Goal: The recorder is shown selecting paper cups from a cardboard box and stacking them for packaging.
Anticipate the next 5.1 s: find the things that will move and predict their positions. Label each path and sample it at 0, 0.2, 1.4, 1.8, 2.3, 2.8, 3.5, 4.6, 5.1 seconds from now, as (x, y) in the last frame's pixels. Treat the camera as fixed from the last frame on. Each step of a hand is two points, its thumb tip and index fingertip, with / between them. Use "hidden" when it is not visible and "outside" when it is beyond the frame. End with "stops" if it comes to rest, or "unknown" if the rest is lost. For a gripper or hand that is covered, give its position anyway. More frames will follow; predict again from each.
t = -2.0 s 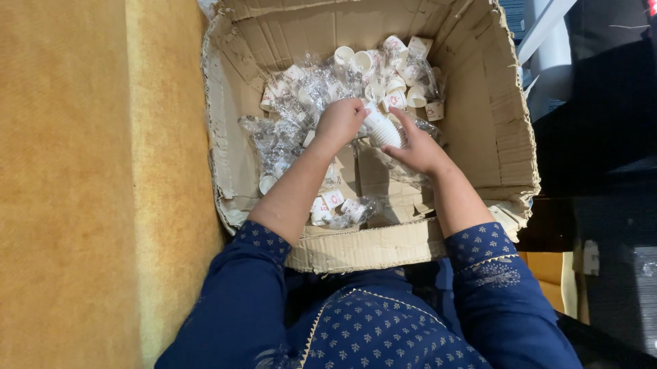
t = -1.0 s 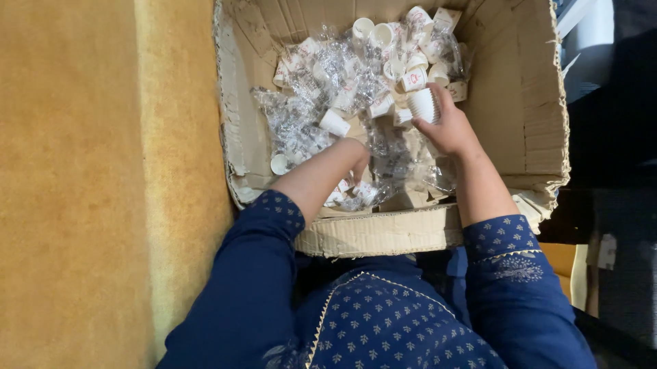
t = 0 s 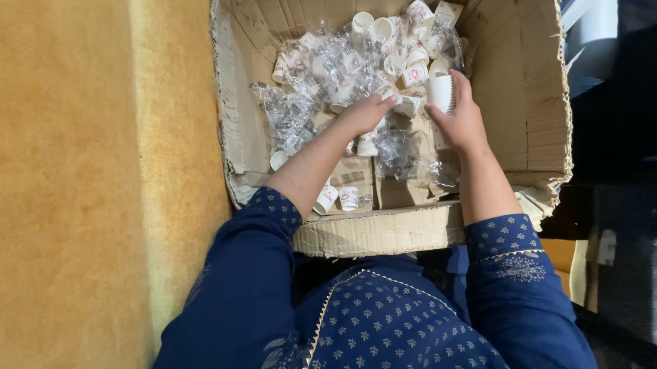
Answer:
tall stack of white paper cups: (440, 94) (442, 92) (408, 110) (420, 103) (437, 98) (432, 102) (420, 103) (400, 126) (402, 120)
white paper cup with red print: hidden hidden hidden hidden hidden hidden (342, 140) (380, 111) hidden
left hand: (393, 101)/(381, 105) (389, 112)/(373, 99) (399, 79)/(387, 94) (375, 114)/(365, 103) (363, 96)/(353, 79) (334, 89)/(320, 70) (319, 111)/(317, 105) (374, 103)/(372, 105) (351, 96)/(343, 97)
right hand: (427, 107)/(454, 70) (428, 106)/(456, 69) (405, 129)/(422, 79) (411, 121)/(423, 82) (424, 113)/(445, 73) (423, 117)/(440, 76) (412, 120)/(427, 78) (400, 149)/(401, 90) (403, 146)/(400, 98)

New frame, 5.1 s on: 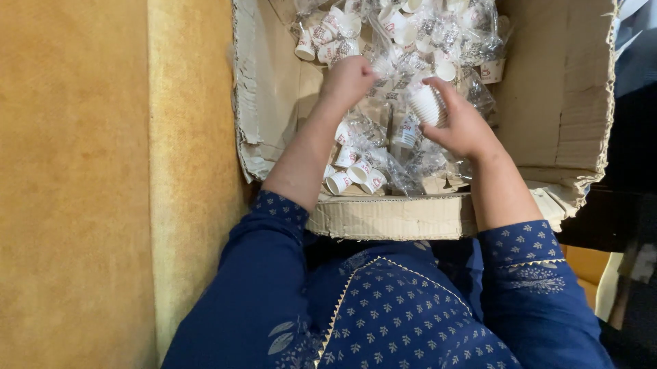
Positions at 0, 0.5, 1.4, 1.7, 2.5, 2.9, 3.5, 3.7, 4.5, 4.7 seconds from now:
white paper cup with red print: hidden hidden (381, 121) (408, 90) hidden hidden hidden hidden hidden hidden
left hand: (375, 78)/(367, 78) (365, 129)/(366, 123) (385, 120)/(383, 100) (404, 81)/(403, 71) (339, 91)/(340, 80) (330, 82)/(320, 55) (359, 121)/(351, 120) (357, 131)/(354, 131) (400, 64)/(411, 66) (407, 71)/(418, 76)

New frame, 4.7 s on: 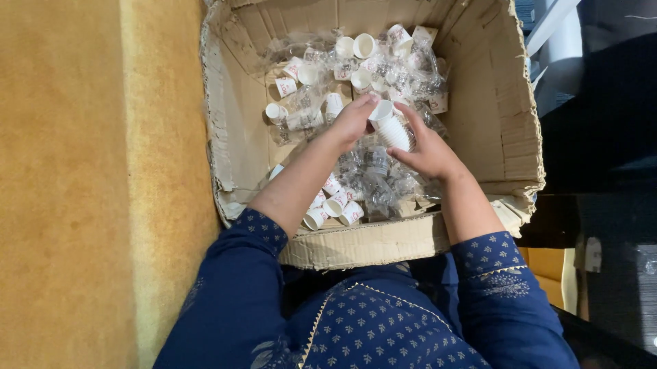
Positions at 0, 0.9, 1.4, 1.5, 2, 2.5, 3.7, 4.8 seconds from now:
tall stack of white paper cups: (392, 130) (443, 118) (448, 119) (454, 118) (457, 118) (466, 115) (453, 113) (442, 107)
clear plastic sleeve: hidden hidden hidden hidden (363, 182) (416, 146) (401, 144) (394, 136)
left hand: (374, 97)/(385, 100) (346, 141)/(349, 138) (351, 155)/(354, 148) (349, 151)/(354, 146) (362, 176)/(352, 174) (411, 147)/(420, 135) (401, 143)/(412, 126) (408, 142)/(401, 117)
right hand: (390, 154)/(397, 104) (436, 110)/(470, 82) (445, 106)/(475, 85) (449, 104)/(483, 82) (455, 104)/(492, 81) (466, 102)/(511, 85) (467, 102)/(485, 97) (443, 109)/(483, 92)

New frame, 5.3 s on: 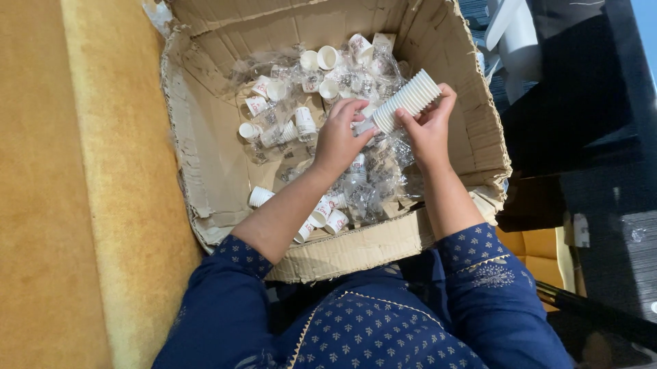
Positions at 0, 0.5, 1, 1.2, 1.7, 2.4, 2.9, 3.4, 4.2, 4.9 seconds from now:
tall stack of white paper cups: (398, 107) (376, 118) (383, 116) (377, 118) (375, 131) (375, 139) (366, 151) (345, 168) (354, 185) (361, 158)
clear plastic sleeve: (361, 133) (361, 134) (368, 131) (369, 126) (368, 134) (377, 139) (371, 146) (347, 163) (355, 177) (367, 149)
left hand: (374, 133)/(365, 105) (380, 133)/(368, 98) (368, 153)/(359, 94) (371, 148)/(358, 89) (374, 152)/(373, 94) (389, 153)/(384, 124) (379, 139)/(383, 121) (366, 112)/(364, 110) (369, 113)/(364, 100) (376, 153)/(381, 124)
right hand: (400, 109)/(434, 86) (387, 119)/(396, 105) (395, 112)/(411, 85) (387, 119)/(396, 91) (388, 130)/(386, 110) (391, 125)/(397, 115) (387, 131)/(388, 120) (390, 126)/(391, 114) (367, 154)/(370, 145) (386, 132)/(388, 144)

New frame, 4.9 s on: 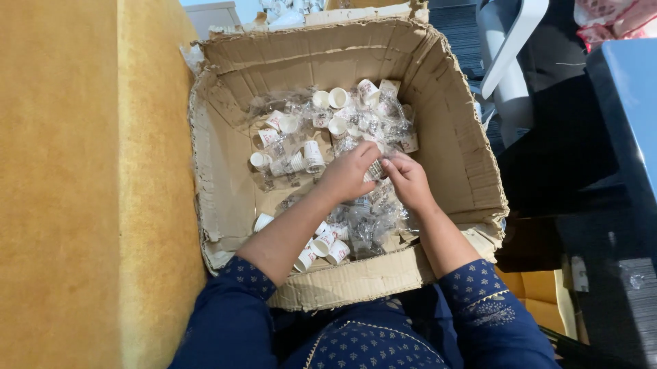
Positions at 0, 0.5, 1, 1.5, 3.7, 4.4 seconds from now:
tall stack of white paper cups: (359, 187) (353, 200) (355, 190) (485, 262) hidden hidden
clear plastic sleeve: (365, 178) (355, 194) (355, 190) (485, 262) hidden hidden
left hand: (373, 183)/(378, 156) (379, 173)/(366, 148) (364, 153)/(367, 154) (488, 189)/(492, 195) (350, 93)/(353, 89) (352, 175)/(352, 171)
right hand: (383, 164)/(384, 174) (376, 167)/(376, 153) (376, 186)/(388, 153) (478, 241)/(513, 224) (535, 259)/(545, 248) (275, 228)/(282, 230)

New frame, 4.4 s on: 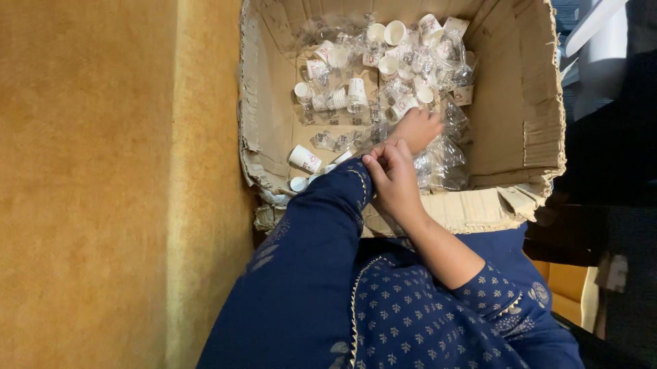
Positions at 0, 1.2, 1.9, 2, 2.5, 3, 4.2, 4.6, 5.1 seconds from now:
short stack of white paper cups: hidden hidden (399, 102) (397, 99) (396, 113) (395, 108) (433, 105) (408, 110) (431, 100)
white paper cup with red print: hidden hidden hidden (430, 94) (441, 91) (404, 96) hidden hidden hidden
white paper cup with red print: hidden hidden hidden hidden hidden hidden (372, 125) (401, 100) hidden
left hand: (423, 123)/(423, 118) (375, 120)/(377, 114) (406, 119)/(405, 91) (401, 109)/(397, 91) (399, 127)/(399, 89) (397, 123)/(380, 83) (377, 104)/(368, 97) (406, 101)/(404, 91) (384, 139)/(388, 113)
right hand: (364, 161)/(371, 163) (441, 96)/(440, 96) (416, 95)/(413, 91) (425, 100)/(428, 96) (431, 100)/(439, 86) (413, 98)/(411, 95) (423, 110)/(440, 106) (403, 124)/(423, 82) (425, 106)/(438, 88)

